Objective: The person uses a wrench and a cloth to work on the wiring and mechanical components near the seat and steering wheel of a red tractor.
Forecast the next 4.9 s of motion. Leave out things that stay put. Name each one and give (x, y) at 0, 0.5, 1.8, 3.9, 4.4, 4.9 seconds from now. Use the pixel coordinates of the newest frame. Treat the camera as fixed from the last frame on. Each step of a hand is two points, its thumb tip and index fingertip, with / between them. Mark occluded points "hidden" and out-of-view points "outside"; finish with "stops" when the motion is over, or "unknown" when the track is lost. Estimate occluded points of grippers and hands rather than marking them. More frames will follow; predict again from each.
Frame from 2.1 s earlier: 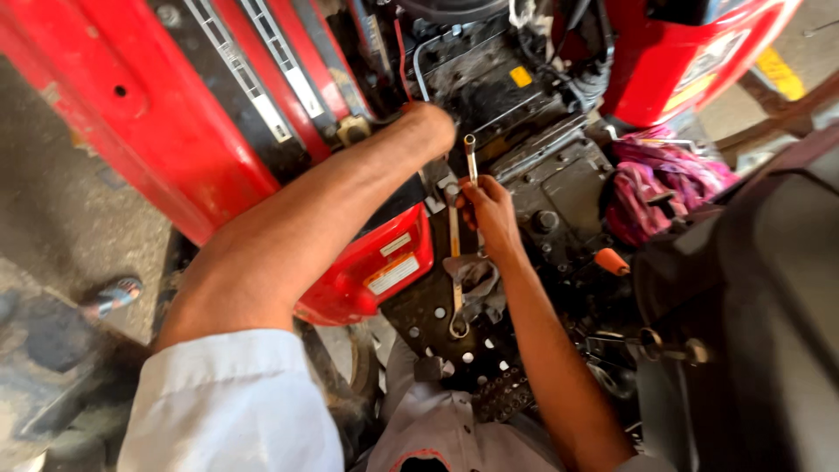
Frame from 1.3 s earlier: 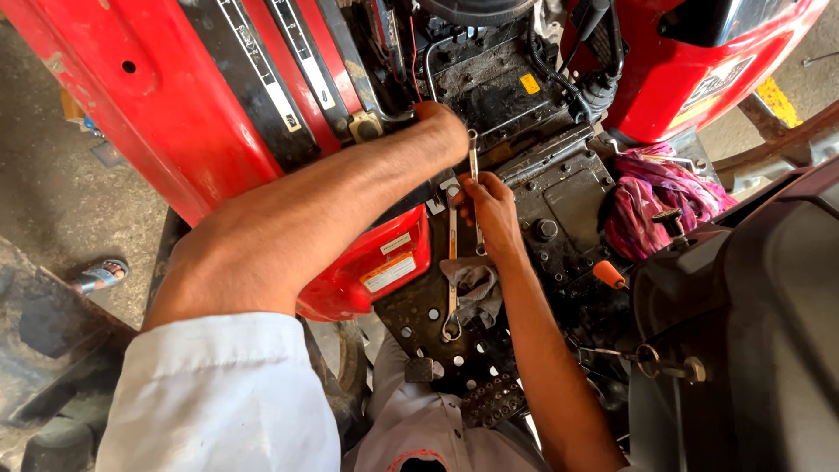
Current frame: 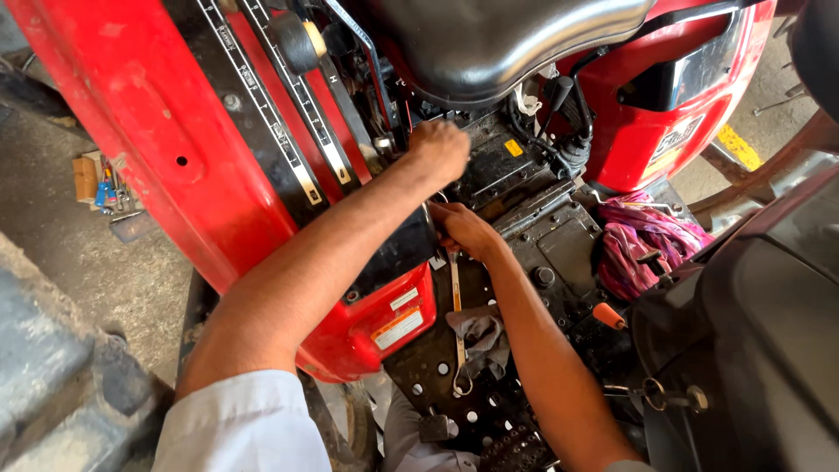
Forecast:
right hand: (429, 209)/(424, 226) (431, 225)/(414, 213) (427, 210)/(416, 202) (428, 218)/(413, 211) (424, 209)/(418, 216) (424, 210)/(412, 212)

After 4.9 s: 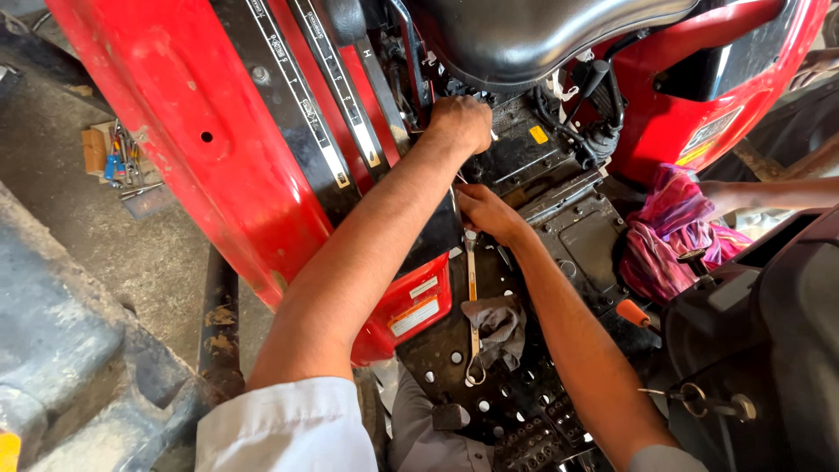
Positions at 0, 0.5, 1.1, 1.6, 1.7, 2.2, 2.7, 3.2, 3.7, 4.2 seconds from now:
small ring wrench with yellow band: (472, 126) (471, 128) (472, 129) (488, 123) (489, 123) (493, 119) (491, 130) stops
left hand: (472, 136)/(466, 131) (470, 140)/(464, 134) (475, 135)/(475, 125) (483, 130)/(484, 125) (483, 128)/(484, 124) (485, 125)/(482, 117) (486, 137)/(486, 132) (476, 143)/(476, 139) stops
right hand: (452, 198)/(439, 200) (455, 201)/(439, 191) (453, 201)/(438, 190) (462, 208)/(451, 202) (461, 202)/(455, 201) (458, 195)/(449, 193) (461, 216)/(451, 206) (459, 209)/(447, 207) (457, 202)/(449, 209) (461, 201)/(456, 209)

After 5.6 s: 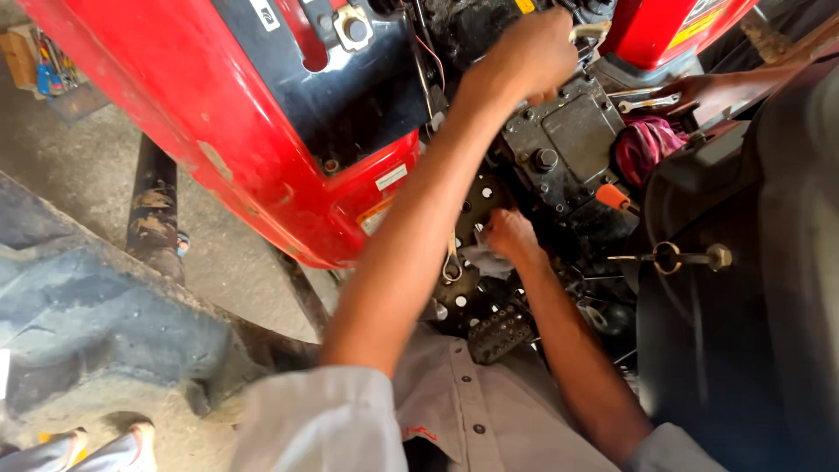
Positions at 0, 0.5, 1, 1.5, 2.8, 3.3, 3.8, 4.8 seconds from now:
small ring wrench with yellow band: (572, 50) (464, 164) (418, 238) (423, 232) (443, 233) (411, 212) outside outside
grey cloth rag: (488, 254) (491, 163) (471, 169) (471, 169) (471, 169) hidden hidden hidden
left hand: (556, 54)/(562, 49) (480, 152)/(486, 147) (428, 204)/(434, 204) (438, 203)/(442, 205) (464, 215)/(464, 220) (388, 144)/(428, 143) outside outside
right hand: (487, 230)/(491, 228) (501, 163)/(505, 155) (456, 299)/(453, 296) (453, 328)/(451, 323) (454, 334)/(457, 330) (434, 318)/(425, 306) (291, 39)/(290, 25) outside

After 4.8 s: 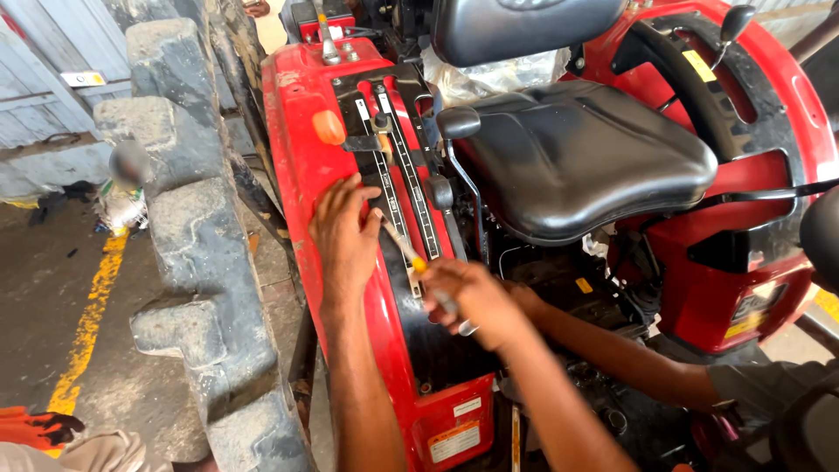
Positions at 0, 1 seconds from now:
right hand: (431, 272)/(419, 275) (509, 263)/(504, 252)

